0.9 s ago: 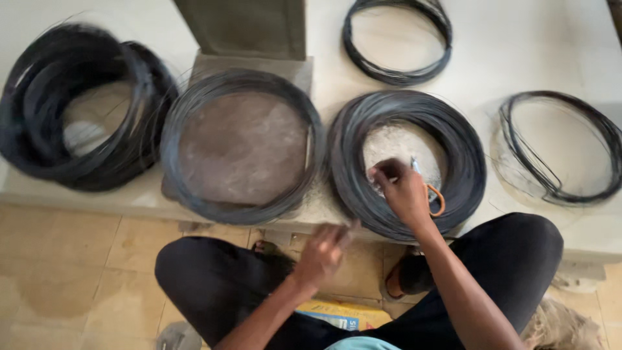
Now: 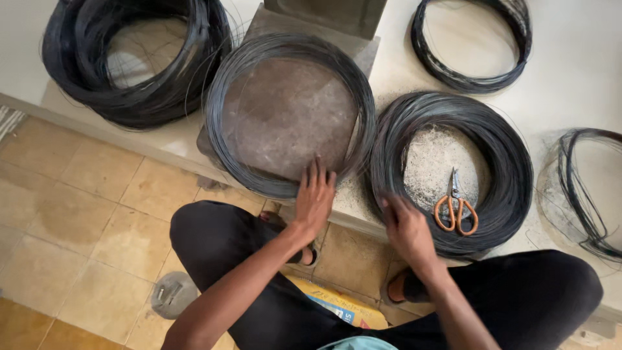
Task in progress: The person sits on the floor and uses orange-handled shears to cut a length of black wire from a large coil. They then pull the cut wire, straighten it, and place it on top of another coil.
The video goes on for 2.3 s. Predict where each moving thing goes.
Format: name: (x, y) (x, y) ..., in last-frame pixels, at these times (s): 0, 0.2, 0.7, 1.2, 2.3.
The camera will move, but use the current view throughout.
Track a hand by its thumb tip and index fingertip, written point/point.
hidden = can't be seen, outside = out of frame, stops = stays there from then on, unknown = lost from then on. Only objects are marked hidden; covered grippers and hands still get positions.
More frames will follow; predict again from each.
right hand: (382, 204)/(377, 193) (372, 206)/(368, 198) (378, 206)/(375, 193) (392, 236)/(388, 233) (350, 190)/(346, 186)

